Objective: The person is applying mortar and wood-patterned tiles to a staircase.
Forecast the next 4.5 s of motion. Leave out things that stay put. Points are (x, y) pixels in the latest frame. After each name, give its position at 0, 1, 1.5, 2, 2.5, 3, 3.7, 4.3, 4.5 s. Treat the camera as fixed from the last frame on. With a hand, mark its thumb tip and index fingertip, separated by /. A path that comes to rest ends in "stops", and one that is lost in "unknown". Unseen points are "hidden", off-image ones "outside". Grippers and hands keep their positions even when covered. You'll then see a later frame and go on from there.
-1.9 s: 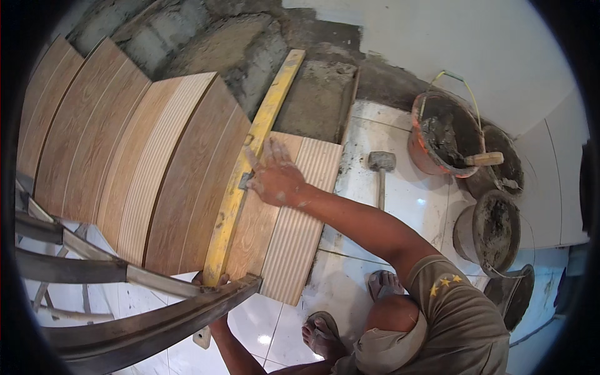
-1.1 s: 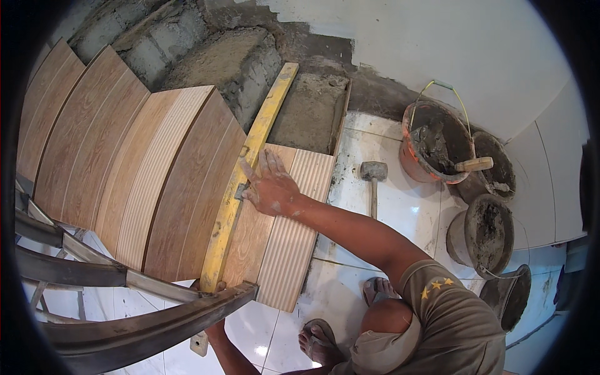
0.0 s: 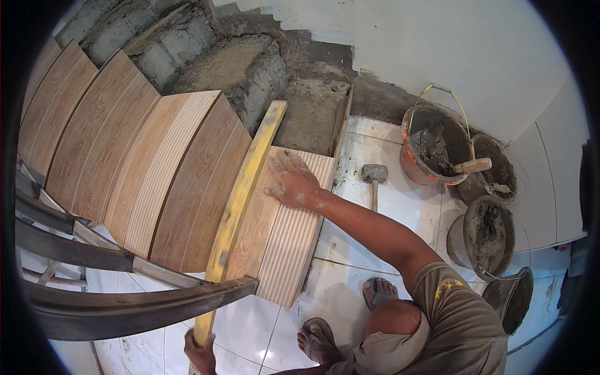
yellow spirit level: (228, 230) (209, 281) (280, 190) stops
wooden-handled trowel: (451, 167) (451, 167) (451, 167) (446, 168) (457, 158) (456, 183) (459, 191) (471, 247) (514, 260)
left hand: (212, 337)/(197, 329) (213, 374)/(195, 366) (236, 355)/(226, 348) (308, 302)/(310, 304) (369, 208)/(359, 196) (409, 162)/(408, 172) (411, 161)/(412, 173) (406, 168)/(409, 177) (427, 203)/(427, 206)
right hand: (268, 191)/(272, 155) (252, 227)/(248, 203) (417, 189)/(416, 174) (462, 178)/(465, 174) (476, 178)/(477, 172) (467, 222)/(468, 196) (464, 210)/(456, 209) (482, 260)/(478, 271) (512, 280)/(520, 275)

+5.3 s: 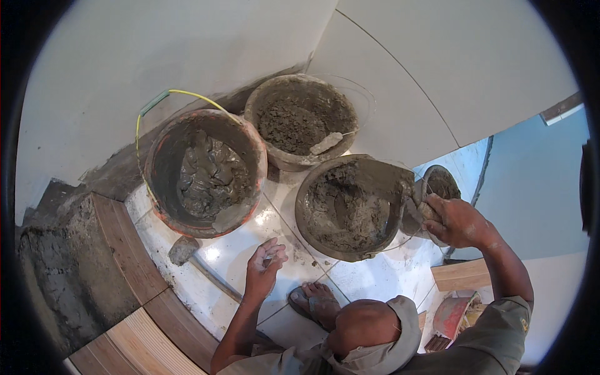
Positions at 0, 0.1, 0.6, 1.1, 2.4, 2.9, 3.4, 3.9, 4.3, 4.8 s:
wooden-handled trowel: (405, 194) (401, 196) (391, 211) (398, 210) (235, 249) (254, 246) (207, 246) (213, 230) (276, 219) (393, 203)
orange bucket with yellow handle: (206, 173) (206, 173) (206, 173) (206, 173) (226, 213) (222, 212) (215, 201) (206, 200) (207, 200) (208, 213)
left hand: (280, 259)/(275, 241) (278, 263)/(273, 245) (222, 260)/(221, 250) (160, 228)/(166, 220) (188, 235)/(179, 225) (186, 241)/(173, 225) (185, 239)/(170, 222) (169, 231)/(156, 213) (171, 233)/(158, 216) (169, 249)/(163, 239)
right hand: (429, 226)/(432, 206) (428, 230)/(431, 210) (410, 240)/(415, 224) (413, 245)/(418, 230) (262, 243)/(261, 235) (272, 254)/(280, 248) (218, 268)/(220, 260) (232, 259)/(229, 243) (307, 258)/(296, 236) (415, 236)/(409, 215)

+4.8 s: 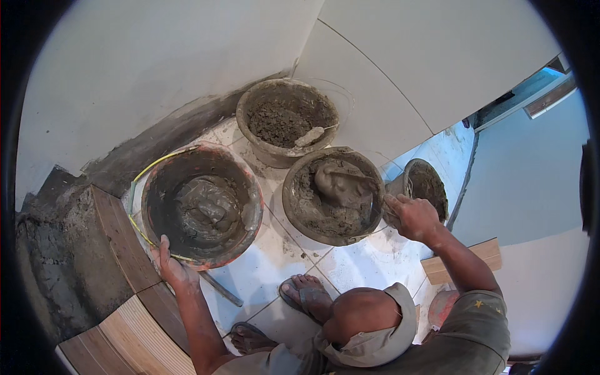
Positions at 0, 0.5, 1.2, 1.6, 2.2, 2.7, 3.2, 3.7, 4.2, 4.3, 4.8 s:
wooden-handled trowel: (375, 190) (350, 209) (374, 206) (356, 200) (352, 217) (371, 177) (371, 176) (360, 204) (369, 196) (365, 206) (375, 210)
right hand: (398, 221)/(391, 201) (372, 224)/(373, 223) (395, 226)/(394, 216) (377, 209)/(369, 203) (368, 222)/(367, 215) (397, 190)/(396, 182) (408, 181)/(409, 181) (381, 220)/(383, 209) (407, 221)/(400, 215) (396, 228)/(393, 225) (401, 236)/(403, 231)

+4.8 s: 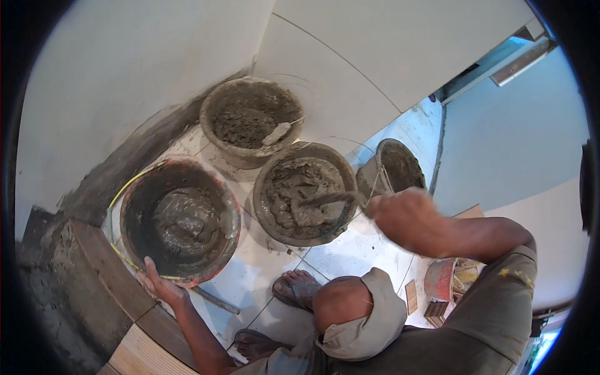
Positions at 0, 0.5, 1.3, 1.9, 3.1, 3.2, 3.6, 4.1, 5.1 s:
wooden-handled trowel: (352, 197) (353, 193) (322, 245) (332, 234) (217, 206) (195, 172) (218, 242) (237, 239) (197, 262)
orange bucket with yellow handle: (179, 221) (187, 217) (179, 220) (178, 222) (181, 235) (179, 239) (190, 241) (196, 243) (182, 229)
left hand: (147, 260)/(141, 264) (152, 258)/(148, 249) (144, 258)/(145, 248) (146, 259)/(147, 247) (163, 258)/(147, 232) (162, 262)/(149, 236) (181, 261)/(170, 238) (179, 272)/(165, 242) (158, 273)/(143, 252)
right hand: (383, 219)/(385, 213) (390, 221)/(390, 208) (326, 273)/(336, 264) (345, 263)/(336, 269) (239, 224)/(232, 211) (224, 194)/(220, 183) (240, 242)/(236, 231) (256, 250)/(259, 245) (217, 284)/(214, 277)

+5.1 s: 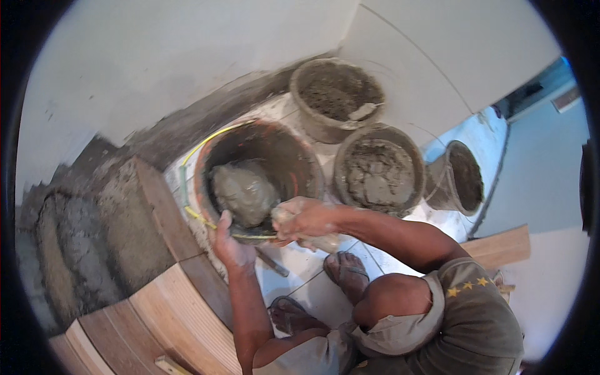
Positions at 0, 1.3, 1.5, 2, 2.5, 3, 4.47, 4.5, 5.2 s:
wooden-handled trowel: (268, 212) (416, 177) (412, 183) (385, 154) (263, 195) (286, 169) (310, 207) (320, 206) (412, 188)
orange bucket with yellow handle: (259, 180) (261, 188) (262, 186) (260, 185) (263, 189) (267, 198) (259, 190) (264, 188) (271, 188)
left hand: (224, 215)/(211, 195) (214, 214)/(219, 199) (214, 213)/(219, 199) (216, 205)/(206, 181) (231, 205)/(223, 175) (245, 213)/(246, 189) (230, 215)/(220, 179) (230, 215)/(220, 178) (227, 210)/(220, 181)
right hand: (282, 236)/(280, 230) (428, 207)/(426, 196) (427, 213)/(426, 203) (408, 193)/(404, 178) (284, 207)/(286, 199) (302, 191)/(304, 186) (316, 241)/(317, 235) (325, 241)/(325, 234) (403, 226)/(410, 214)

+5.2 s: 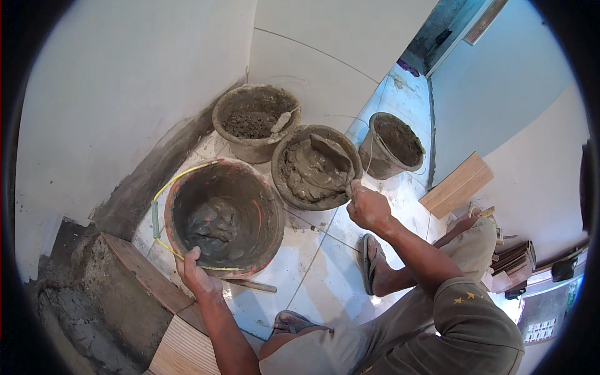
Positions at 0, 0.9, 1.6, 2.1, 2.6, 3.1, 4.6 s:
wooden-handled trowel: (347, 169) (228, 195) (243, 252) (240, 240) (329, 183) (343, 179) (337, 226)
left hand: (194, 252)/(179, 230) (204, 251)/(188, 227) (211, 251)/(193, 225) (207, 249)/(187, 226) (201, 252)/(183, 231) (195, 251)/(182, 234) (195, 251)/(180, 232)
right hand: (353, 204)/(355, 191) (248, 208)/(247, 201) (260, 268)/(257, 265) (262, 260)/(254, 256) (336, 211)/(330, 202) (345, 211)/(350, 201) (352, 234)/(346, 251)

